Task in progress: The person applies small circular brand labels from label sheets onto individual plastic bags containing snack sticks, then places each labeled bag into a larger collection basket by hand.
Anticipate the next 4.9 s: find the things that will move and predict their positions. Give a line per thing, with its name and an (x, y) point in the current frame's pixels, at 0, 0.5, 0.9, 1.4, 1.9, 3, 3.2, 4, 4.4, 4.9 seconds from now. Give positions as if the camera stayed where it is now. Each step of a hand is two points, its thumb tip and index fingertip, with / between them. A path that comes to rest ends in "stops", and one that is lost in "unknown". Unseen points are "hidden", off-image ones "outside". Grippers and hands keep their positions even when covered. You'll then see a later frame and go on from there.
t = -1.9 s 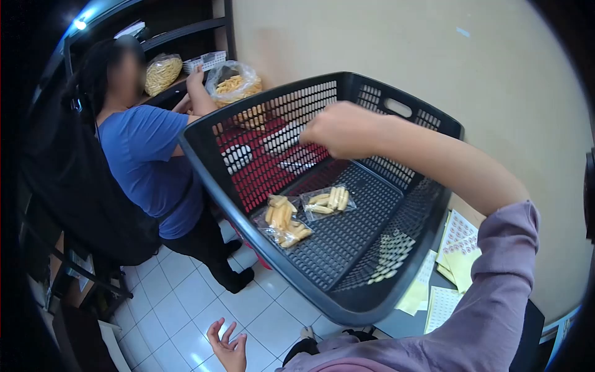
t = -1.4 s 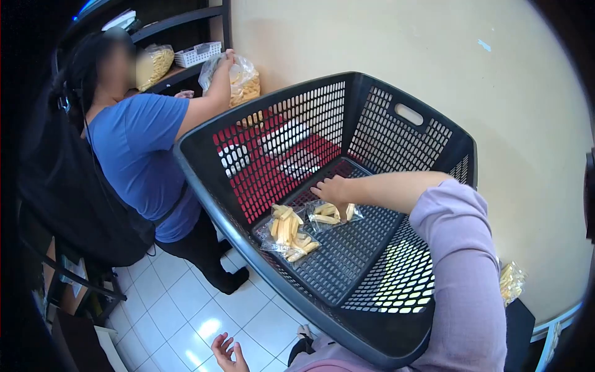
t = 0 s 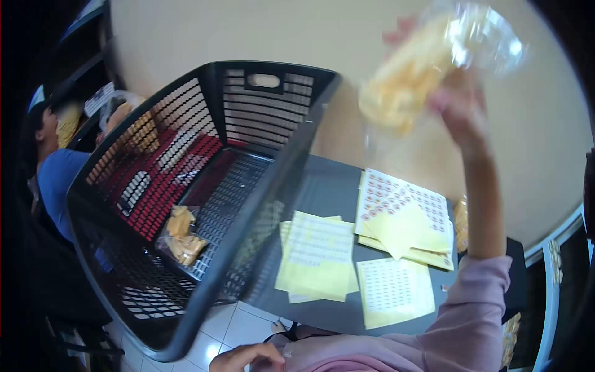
clear bag of snack sticks: (418, 74) (404, 235) (423, 252) (426, 252) (434, 257) (437, 252) (439, 249) stops
left hand: outside/(283, 366) (410, 260)/(404, 226) (427, 245)/(426, 224) (437, 232)/(435, 227) (448, 237)/(443, 216) (450, 236)/(448, 214) (453, 235)/(451, 212) (449, 236)/(449, 218) (446, 234)/(445, 218) (446, 233)/(445, 215)
right hand: (418, 96)/(439, 15) (406, 255)/(442, 211) (440, 238)/(444, 223) (445, 238)/(453, 219) (456, 235)/(466, 216) (457, 236)/(470, 217) (457, 236)/(470, 219) (453, 237)/(468, 220) stops

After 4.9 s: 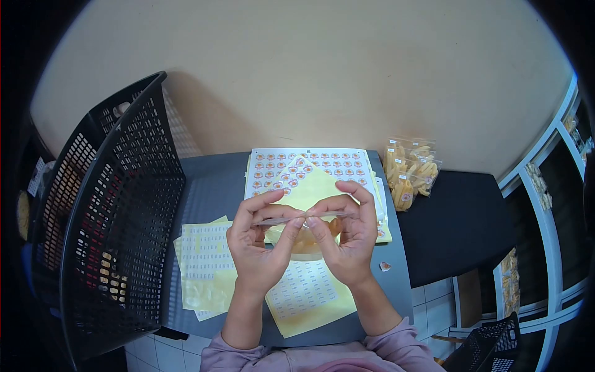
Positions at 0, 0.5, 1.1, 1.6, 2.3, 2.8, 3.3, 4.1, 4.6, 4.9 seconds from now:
clear bag of snack sticks: (306, 238) (299, 229) (295, 224) (296, 224) (300, 225) (298, 229) (298, 229) (301, 231) (298, 238) (287, 258)
left hand: (299, 221)/(281, 195) (290, 222)/(273, 192) (281, 218)/(268, 182) (281, 219)/(265, 187) (275, 211)/(221, 162) (286, 215)/(249, 169) (288, 218)/(243, 165) (288, 217)/(259, 174) (288, 224)/(250, 170) (249, 241)/(200, 188)
right hand: (310, 220)/(333, 187) (313, 217)/(329, 184) (302, 216)/(323, 179) (306, 213)/(328, 176) (324, 205)/(347, 176) (311, 217)/(315, 214) (311, 217)/(314, 215) (315, 213)/(317, 213) (312, 221)/(316, 223) (319, 236)/(327, 239)

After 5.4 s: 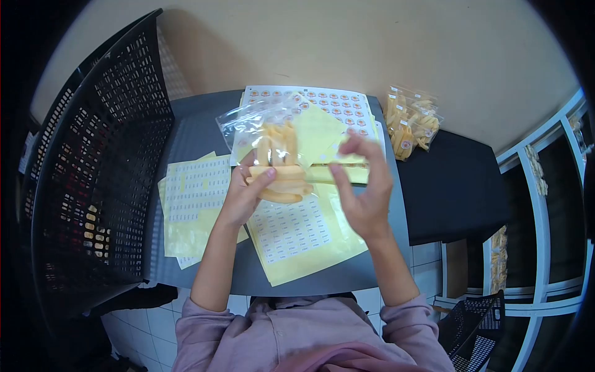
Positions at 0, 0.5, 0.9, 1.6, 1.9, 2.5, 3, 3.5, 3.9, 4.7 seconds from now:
clear bag of snack sticks: (275, 158) (266, 162) (272, 167) (278, 172) (278, 172) (289, 175) (275, 170) (283, 164) (284, 162) (245, 151)
small white rectangular label: hidden hidden hidden hidden hidden (332, 186) (257, 158) (260, 159) (263, 159) (211, 153)
left hand: (274, 169)/(274, 150) (243, 158)/(275, 157) (249, 160)/(277, 162) (258, 165)/(280, 166) (259, 167)/(279, 167) (281, 179)/(274, 151) (284, 186)/(259, 145) (285, 187)/(258, 147) (288, 189)/(261, 147) (231, 159)/(219, 143)
right hand: (333, 165)/(344, 147) (306, 214)/(315, 188) (306, 214)/(315, 189) (316, 203)/(318, 191) (315, 204)/(316, 194) (337, 185)/(338, 183) (265, 155)/(268, 153) (265, 158)/(272, 154) (271, 156)/(283, 135) (360, 116)/(348, 129)

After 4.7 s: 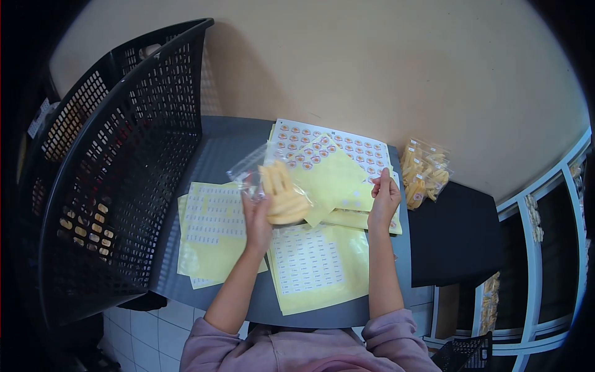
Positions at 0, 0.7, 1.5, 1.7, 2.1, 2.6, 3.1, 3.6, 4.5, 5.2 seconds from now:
clear bag of snack sticks: (279, 189) (273, 190) (276, 190) (278, 189) (280, 191) (281, 192) (243, 187) (265, 191) (272, 194) (271, 195)
partly used yellow sheet of round labels: (326, 178) (326, 178) (320, 178) (322, 177) (321, 177) (319, 176) (309, 197) (304, 223) (314, 222) (317, 219)
left hand: (266, 194)/(253, 176) (259, 195)/(279, 184) (257, 192)/(278, 186) (259, 192)/(278, 186) (261, 193)/(280, 187) (263, 192)/(280, 189) (227, 191)/(252, 170) (251, 194)/(275, 175) (258, 198)/(274, 183) (258, 198)/(274, 180)
right hand: (387, 171)/(375, 182) (303, 173)/(310, 167) (308, 164)/(309, 163) (310, 162)/(311, 162) (312, 160)/(312, 160) (316, 157)/(315, 158) (304, 178)/(306, 177) (297, 213)/(295, 209) (301, 201)/(303, 201) (303, 198)/(306, 198)

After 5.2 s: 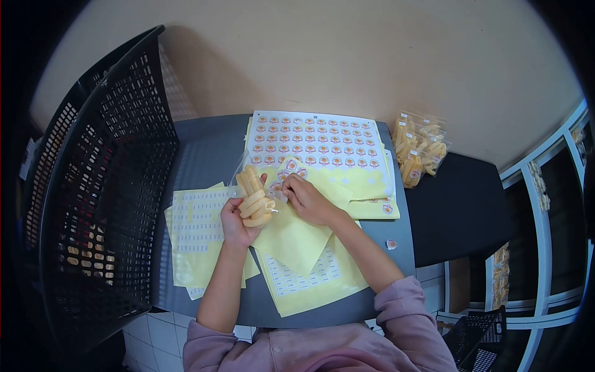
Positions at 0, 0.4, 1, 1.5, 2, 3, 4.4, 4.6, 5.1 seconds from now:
clear bag of snack sticks: (253, 194) (252, 195) (251, 195) (255, 197) (275, 194) (295, 204) (302, 219) (403, 187) (442, 174)
partly used yellow sheet of round labels: (298, 219) (299, 218) (300, 219) (302, 219) (316, 211) stops
small white rectangular label: hidden hidden hidden hidden (242, 171) (267, 179) (260, 184) (339, 171) (440, 158)
round brand label: (282, 195) (282, 193) (285, 191) (290, 182) (310, 170) (294, 213) (306, 232) (410, 203) (444, 180)
left hand: (239, 200)/(254, 177) (240, 200)/(255, 177) (240, 200)/(255, 179) (241, 199)/(257, 183) (251, 192)/(266, 182) (287, 220)/(289, 193) (312, 246)/(297, 200) (313, 243)/(294, 188) (274, 215)/(266, 187)
right hand: (287, 193)/(289, 192) (288, 190)/(291, 190) (291, 185)/(293, 185) (298, 176)/(298, 179) (317, 164)/(320, 164) (308, 227)/(304, 221) (324, 254)/(326, 212) (403, 215)/(410, 192) (442, 183)/(443, 177)

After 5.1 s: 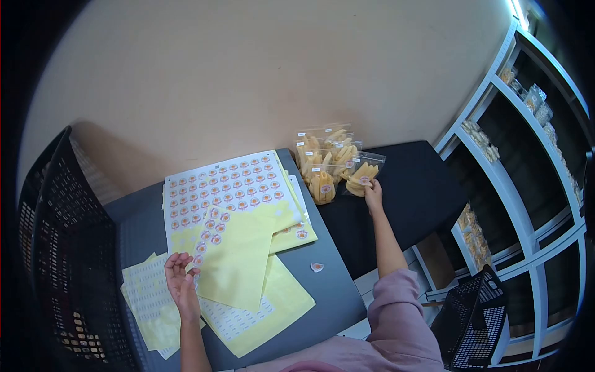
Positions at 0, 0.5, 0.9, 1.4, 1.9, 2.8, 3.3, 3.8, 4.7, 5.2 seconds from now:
clear bag of snack sticks: (363, 175) (350, 170) (348, 170) (341, 169) stops
clear bag of snack sticks: hidden hidden hidden hidden hidden hidden hidden hidden (182, 301) (188, 275)
small white rectangular label: (356, 160) (344, 155) (340, 158) (339, 156) hidden hidden hidden hidden hidden hidden
round brand label: (364, 180) (354, 174) (352, 174) (351, 173) hidden hidden hidden hidden hidden hidden
left hand: (189, 276)/(178, 252) (184, 271)/(175, 253) (174, 271)/(164, 252) (133, 322)/(134, 307) outside outside outside outside (167, 303)/(156, 285) (164, 262)/(161, 254)
right hand: (364, 184)/(364, 178) (357, 182)/(358, 172) (356, 186)/(360, 174) (385, 161)/(395, 153) unknown

